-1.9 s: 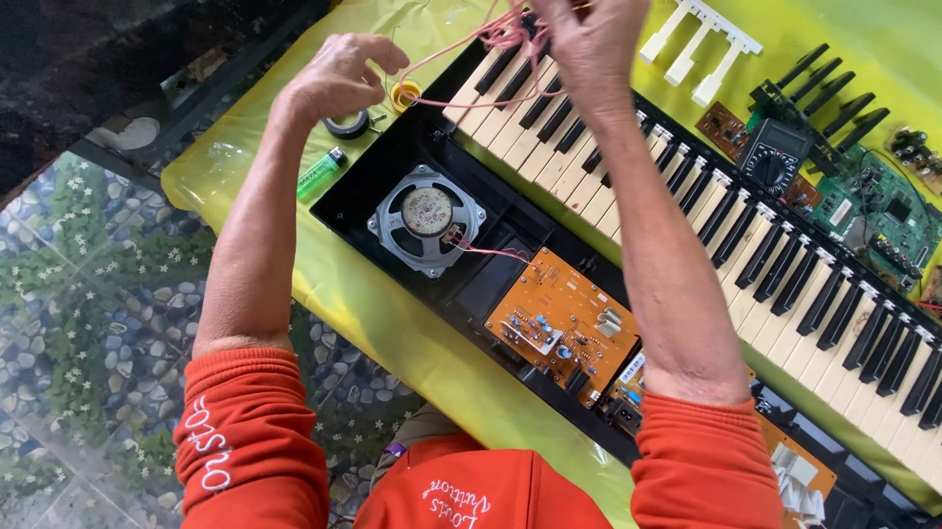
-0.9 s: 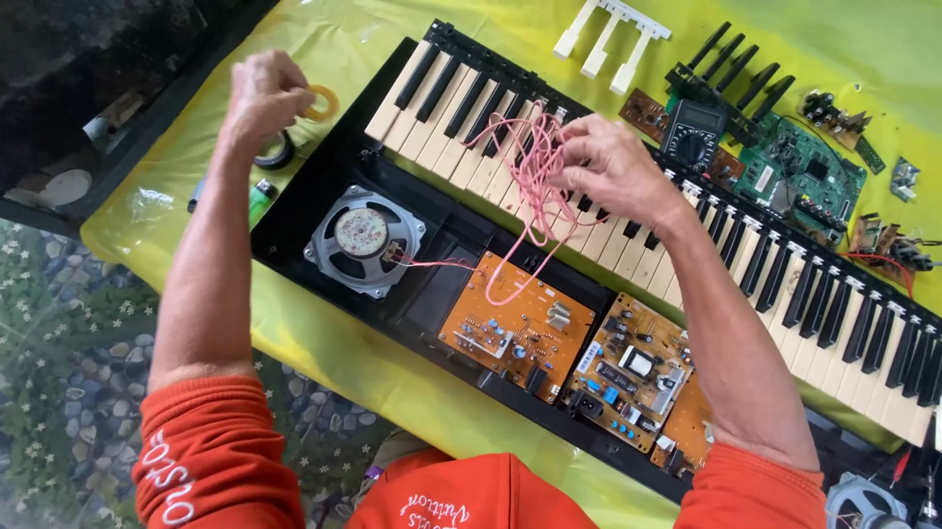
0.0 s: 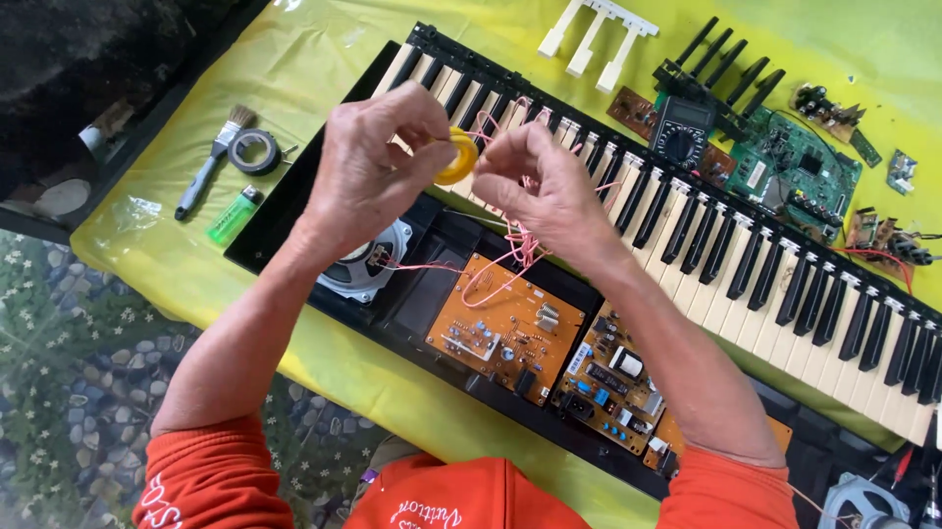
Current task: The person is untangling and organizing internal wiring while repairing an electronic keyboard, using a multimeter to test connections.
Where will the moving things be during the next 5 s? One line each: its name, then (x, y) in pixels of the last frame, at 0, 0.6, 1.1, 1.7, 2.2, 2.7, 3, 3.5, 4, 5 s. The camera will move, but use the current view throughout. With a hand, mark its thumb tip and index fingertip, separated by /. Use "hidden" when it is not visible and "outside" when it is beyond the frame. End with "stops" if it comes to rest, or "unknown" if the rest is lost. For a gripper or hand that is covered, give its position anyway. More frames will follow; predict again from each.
small yellow solder spool: (453, 156) (458, 182) (478, 230) (449, 212) (447, 178) (456, 206) (464, 211) (472, 227) (474, 252) (445, 291)
left hand: (443, 142)/(439, 145) (457, 171)/(453, 163) (470, 225)/(474, 178) (438, 210)/(454, 169) (432, 180)/(438, 139) (469, 222)/(435, 182) (478, 225)/(442, 192) (471, 240)/(473, 201) (490, 273)/(485, 225) (446, 303)/(465, 273)
right hand: (480, 180)/(493, 165) (452, 220)/(452, 208) (517, 142)/(508, 137) (533, 140)/(538, 140) (471, 235)/(468, 233) (473, 234)/(479, 234) (470, 245)/(475, 245) (469, 243)/(478, 235) (479, 235)/(481, 237) (491, 266)/(491, 263)

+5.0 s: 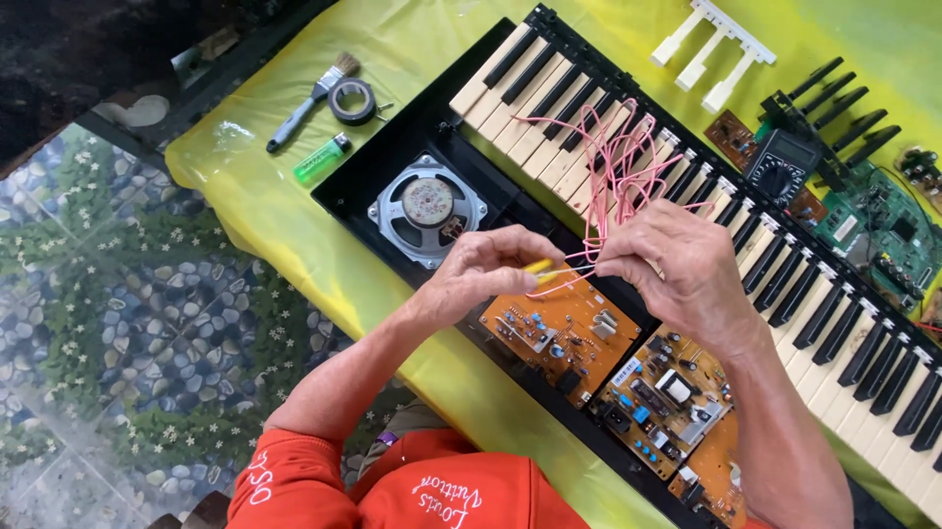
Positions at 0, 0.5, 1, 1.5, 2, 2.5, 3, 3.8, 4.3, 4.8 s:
tangled pink wire bundle: (618, 179) (618, 179) (618, 179) (618, 179) (620, 183) (737, 136) (702, 126) (550, 165) (548, 194) (558, 212)
small yellow solder spool: (539, 272) (302, 169) (277, 204) stops
left hand: (541, 284)/(563, 259) (314, 186)/(309, 156) (290, 211)/(264, 177) (413, 215)/(404, 187) (567, 240)/(566, 233) (558, 192)/(573, 202) (615, 256)/(613, 197) (565, 168)/(555, 132) (559, 166)/(560, 153) (575, 175)/(576, 168)
right hand: (591, 258)/(591, 255) (646, 254)/(648, 222) (702, 289)/(702, 264) (683, 257)/(715, 209) (643, 198)/(647, 199) (794, 109)/(801, 106) (785, 115)/(797, 122) (557, 177)/(571, 162) (605, 190)/(626, 151) (651, 174)/(659, 180)

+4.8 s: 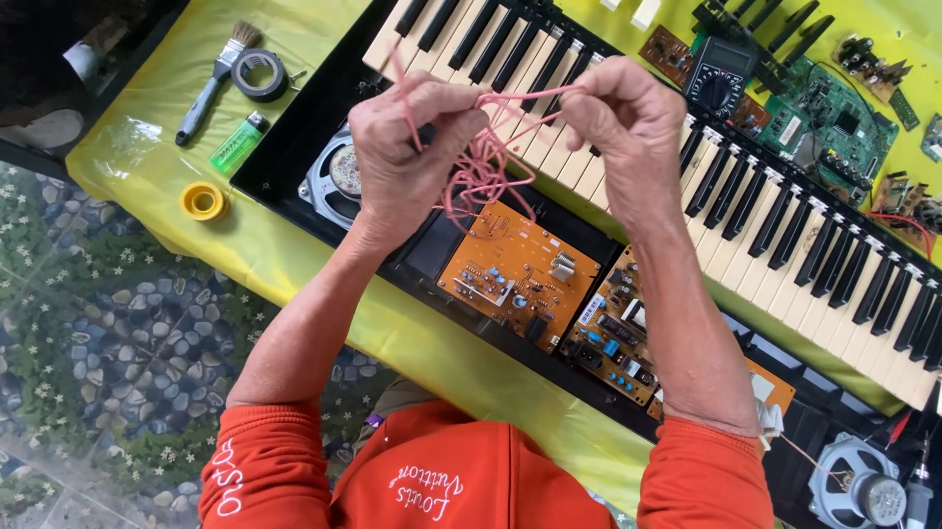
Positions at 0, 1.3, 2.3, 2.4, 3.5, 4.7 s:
tangled pink wire bundle: (480, 154) (499, 175) (519, 193) (536, 197) (527, 180) (514, 182)
left hand: (485, 108)/(482, 100) (524, 125)/(528, 123) (514, 183)/(494, 85) (599, 228)/(604, 113) (557, 203)/(560, 212) (564, 239)/(546, 253)
right hand: (565, 95)/(574, 100) (558, 117)/(568, 125) (671, 140)/(689, 135) (664, 140)/(691, 139) (830, 315)/(851, 325) (770, 366)/(765, 369)

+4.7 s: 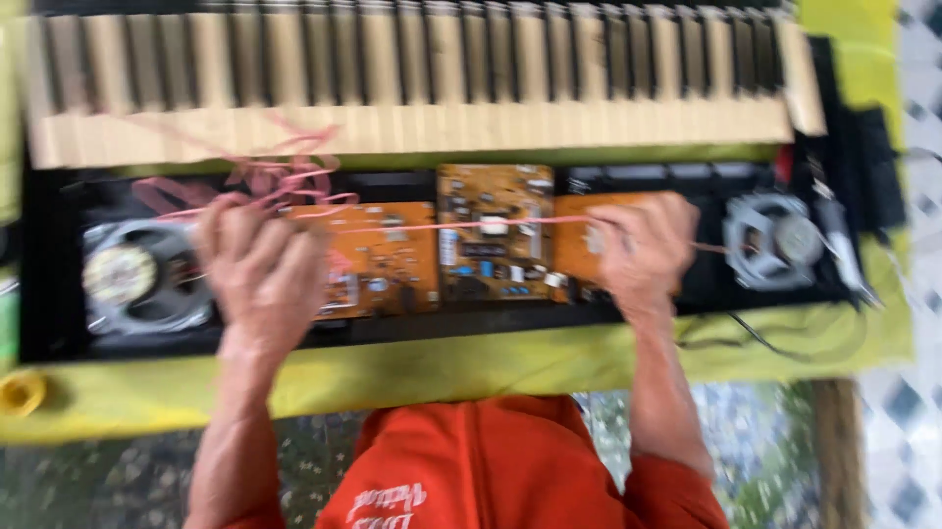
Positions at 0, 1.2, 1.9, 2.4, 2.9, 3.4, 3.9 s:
tangled pink wire bundle: (287, 184) (327, 180) (327, 195) stops
left hand: (312, 229)/(313, 250) (343, 228)/(347, 211) (315, 208)/(295, 185) (300, 215)/(299, 196) (306, 237)/(322, 216) (315, 241)/(338, 216) (326, 230)/(340, 221)

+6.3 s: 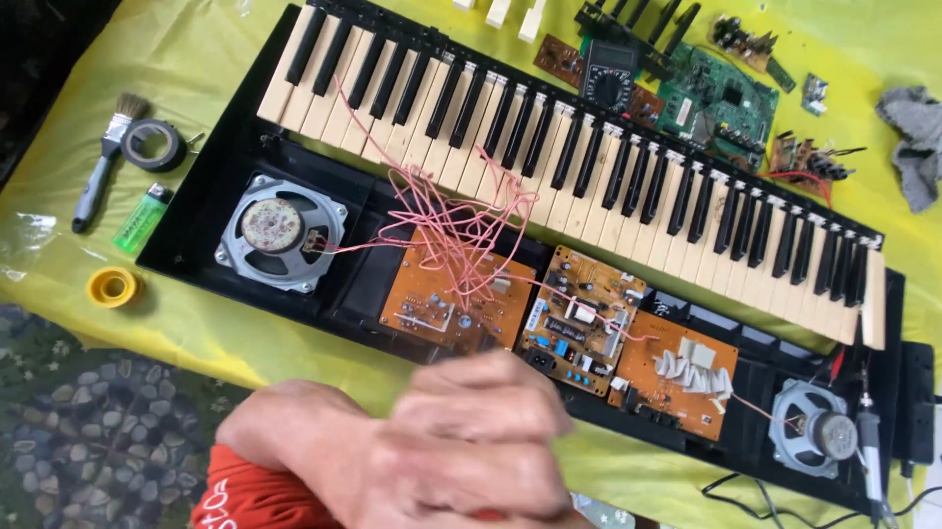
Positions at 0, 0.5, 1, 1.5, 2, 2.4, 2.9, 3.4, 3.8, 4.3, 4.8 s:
tangled pink wire bundle: (456, 232) (456, 232) (456, 232) (462, 239) (527, 199) (587, 200) (362, 130) (533, 291) (410, 190) (551, 154) (545, 123)
left hand: (532, 521)/(551, 526) (421, 222)/(429, 232) (446, 271)/(448, 219) (424, 247)/(432, 231) (453, 184)/(442, 179) (573, 145)/(577, 153) (359, 108)/(373, 105) (540, 308)/(531, 267) (408, 94)/(438, 148) (523, 131)/(506, 108) (516, 188)/(526, 130)

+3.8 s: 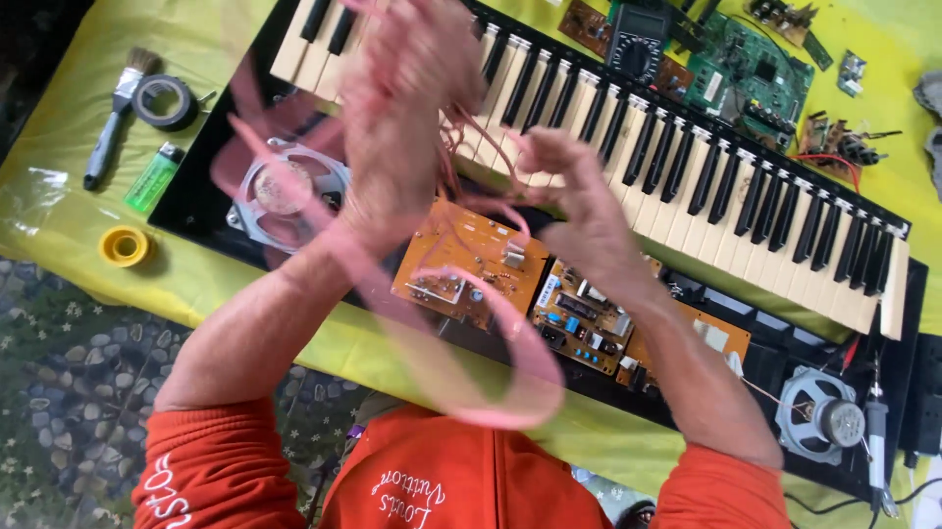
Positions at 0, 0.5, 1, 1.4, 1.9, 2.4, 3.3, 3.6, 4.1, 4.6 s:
tangled pink wire bundle: (427, 140) (575, 112) (573, 76) (555, 51) (70, 2) (240, 1) outside (237, 3) outside outside
left hand: (426, 30)/(456, 96) (541, 88)/(524, 63) (532, 151)/(544, 87) (512, 33)/(506, 54) outside (232, 59)/(218, 41) (234, 18)/(251, 12) (234, 36)/outside (221, 37)/outside (248, 15)/(239, 32)
right hand: (546, 239)/(531, 136) (527, 174)/(546, 104) (542, 93)/(531, 82) (545, 154)/(566, 34) (707, 205)/(692, 166) (727, 249)/(710, 218) (744, 285)/(723, 261) (740, 288)/(719, 265) (738, 292)/(719, 269) (742, 300)/(722, 280)

